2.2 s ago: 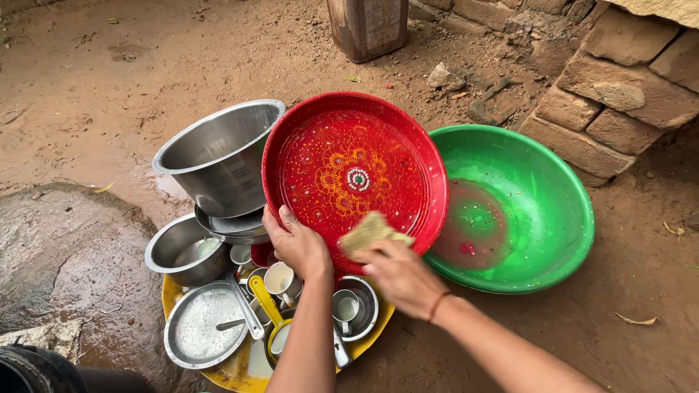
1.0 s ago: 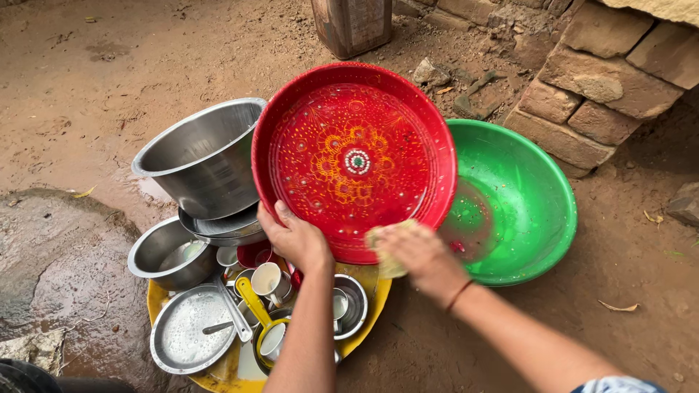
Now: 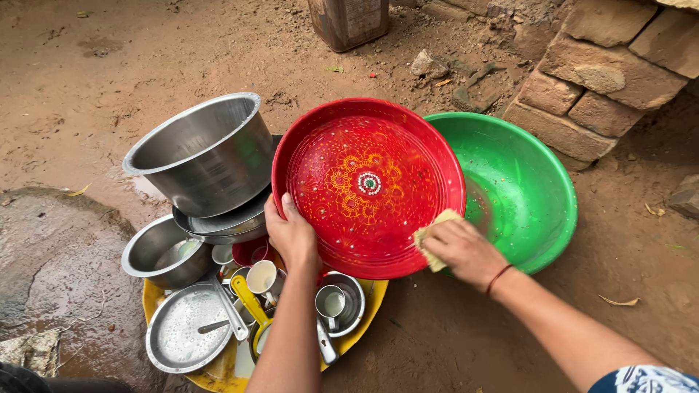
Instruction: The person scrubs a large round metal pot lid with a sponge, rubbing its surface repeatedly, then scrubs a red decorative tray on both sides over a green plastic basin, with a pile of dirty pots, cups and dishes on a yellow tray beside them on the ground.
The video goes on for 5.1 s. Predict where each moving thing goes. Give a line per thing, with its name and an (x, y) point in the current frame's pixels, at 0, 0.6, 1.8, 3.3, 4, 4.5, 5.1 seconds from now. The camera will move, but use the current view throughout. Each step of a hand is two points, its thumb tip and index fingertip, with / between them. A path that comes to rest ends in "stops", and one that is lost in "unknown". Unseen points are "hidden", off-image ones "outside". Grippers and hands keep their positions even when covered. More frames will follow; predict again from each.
red decorative round tray: (368, 187) (380, 162) (379, 171) (386, 200) (434, 205) (435, 218) (406, 191)
yellow-green scrubbing sponge: (436, 238) (369, 249) (436, 234) (417, 250) (419, 174) (408, 167) (382, 198)
left hand: (285, 194)/(279, 188) (302, 198)/(286, 188) (300, 192)/(292, 184) (297, 207)/(300, 205) (331, 193)/(338, 191) (331, 193)/(335, 189) (307, 189)/(308, 185)
right hand: (438, 251)/(426, 247) (379, 253)/(359, 239) (443, 248)/(422, 239) (432, 265)/(397, 257) (404, 189)/(416, 153) (387, 186)/(397, 151) (373, 226)/(368, 185)

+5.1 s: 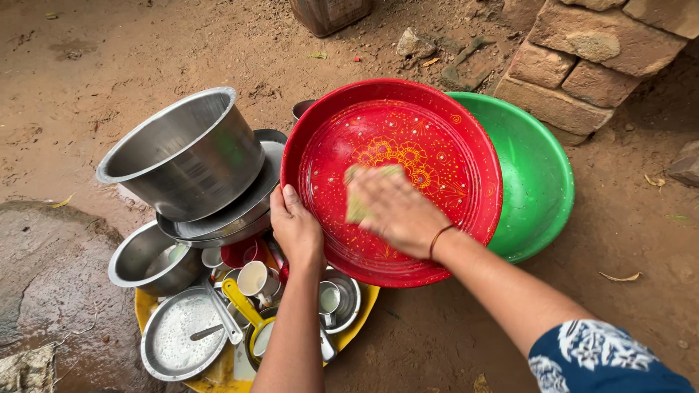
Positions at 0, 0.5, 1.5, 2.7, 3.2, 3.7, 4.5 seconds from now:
red decorative round tray: (391, 181) (356, 163) (399, 170) (380, 184) (372, 182) (366, 164) (400, 154)
yellow-green scrubbing sponge: (366, 191) (398, 199) (385, 149) (350, 205) (402, 178) (354, 232) hidden
left hand: (286, 188)/(288, 182) (266, 190)/(262, 183) (288, 183)/(288, 175) (278, 190)/(283, 185) (277, 192)/(281, 188) (272, 189)/(275, 183) (286, 178)/(307, 178)
right hand: (359, 221)/(351, 178) (367, 222)/(396, 185) (383, 181)/(396, 137) (359, 237)/(349, 197) (390, 206)/(403, 167) (371, 245)/(357, 228) (462, 137)/(461, 128)

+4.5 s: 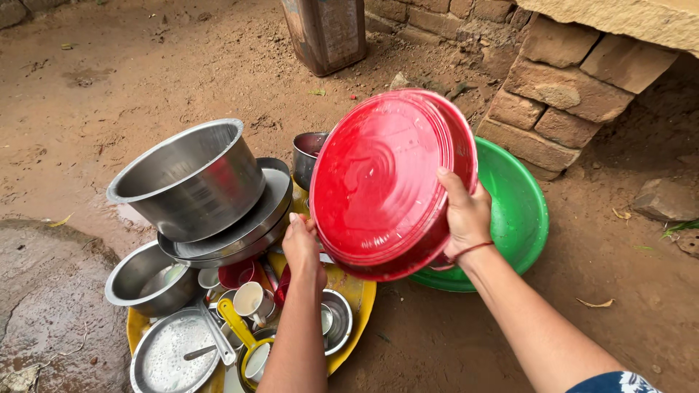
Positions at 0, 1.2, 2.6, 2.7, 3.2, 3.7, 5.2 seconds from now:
red decorative round tray: (391, 183) (362, 213) (386, 236) (388, 238) (385, 236) (359, 225) (388, 213)
yellow-green scrubbing sponge: hidden (360, 234) (338, 194) (363, 180) (342, 200) (396, 216) (334, 176)
left hand: (289, 202)/(307, 203) (270, 226)/(295, 223) (286, 220)/(314, 225) (285, 222)/(314, 224) (286, 224)/(313, 225) (271, 231)/(295, 232) (294, 163)/(319, 202)
right hand: (444, 170)/(444, 163) (360, 228)/(362, 192) (334, 187)/(337, 152) (362, 168)/(369, 136) (340, 196)/(337, 162) (393, 208)/(400, 180) (341, 160)/(331, 150)

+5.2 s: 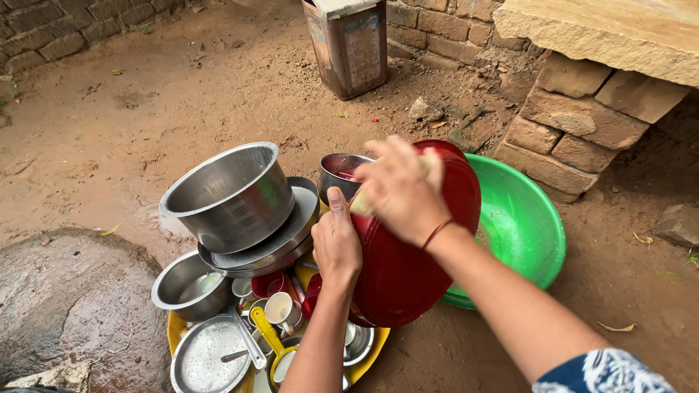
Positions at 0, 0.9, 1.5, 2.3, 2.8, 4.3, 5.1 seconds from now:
red decorative round tray: (413, 235) (421, 235) (428, 243) (419, 242) (414, 241) (433, 239) (416, 233)
yellow-green scrubbing sponge: (366, 201) (419, 164) (443, 165) (423, 174) (418, 169) (432, 172) (361, 206)
left hand: (333, 190)/(350, 222) (344, 190)/(362, 214) (348, 196)/(356, 226) (352, 187)/(356, 224) (353, 188)/(359, 213) (370, 186)/(363, 226) (341, 191)/(353, 207)
right hand: (372, 187)/(363, 179) (355, 185)/(369, 191) (446, 136)/(458, 162) (424, 142)/(433, 166) (365, 185)/(378, 194) (436, 137)/(443, 167) (363, 205)/(348, 174)

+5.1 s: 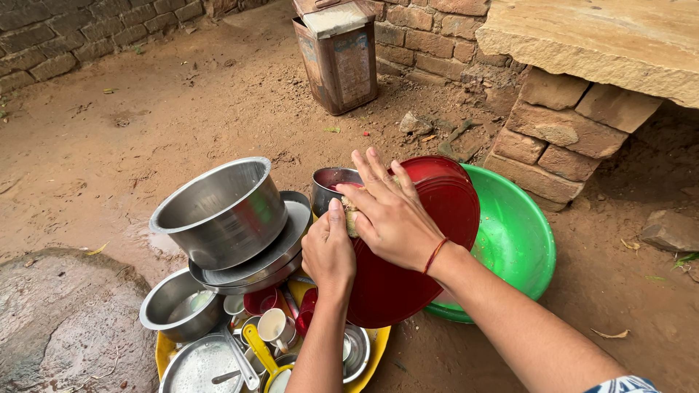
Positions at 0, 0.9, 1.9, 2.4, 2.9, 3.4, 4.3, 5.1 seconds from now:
red decorative round tray: (408, 242) (411, 246) (425, 244) stops
yellow-green scrubbing sponge: (353, 216) (391, 179) (455, 164) (429, 179) (446, 168) (390, 191) (420, 179) (415, 169)
left hand: (333, 202)/(345, 218) (333, 205)/(342, 235) (334, 206)/(338, 238) (351, 194)/(362, 220) (345, 200)/(351, 233) (348, 201)/(362, 218) (346, 199)/(355, 230) (349, 202)/(357, 233)
right hand: (355, 215)/(340, 185) (400, 173)/(399, 170) (471, 157)/(464, 168) (375, 204)/(378, 197) (461, 160)/(452, 162) (371, 214)/(354, 183) (382, 198)/(374, 167) (424, 168)/(406, 149)

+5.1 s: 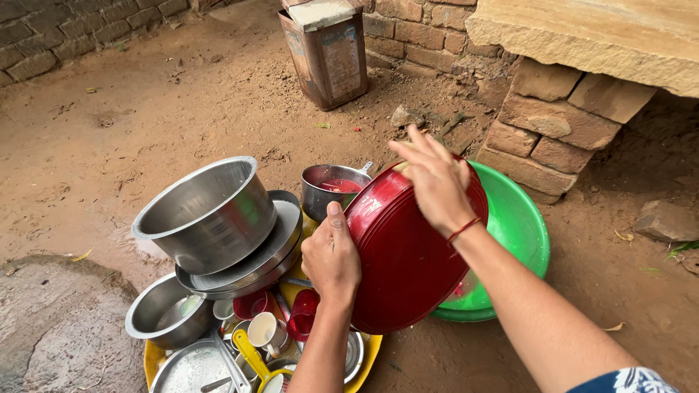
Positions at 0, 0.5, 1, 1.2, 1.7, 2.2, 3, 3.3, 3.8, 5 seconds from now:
red decorative round tray: (413, 247) (416, 242) (419, 245) (420, 245) (421, 254) (417, 257) (422, 258) (422, 261) (430, 236) (413, 238)
yellow-green scrubbing sponge: (403, 167) (408, 179) (467, 209) (454, 203) (413, 185) (464, 220) (426, 174) (470, 224) hidden hidden
left hand: (334, 205)/(344, 235) (335, 205)/(347, 213) (334, 207)/(344, 236) (335, 208)/(345, 235) (334, 201)/(351, 224) (332, 205)/(342, 239) (337, 203)/(349, 233) (334, 206)/(346, 243) (335, 201)/(346, 229) (336, 202)/(346, 235)
right hand: (412, 167)/(393, 146) (357, 211)/(351, 204) (461, 154)/(450, 152) (438, 154)/(431, 158) (364, 214)/(361, 206) (460, 159)/(447, 162) (376, 201)/(371, 201) (455, 168)/(447, 168) (405, 168)/(400, 172) (441, 155)/(429, 154)

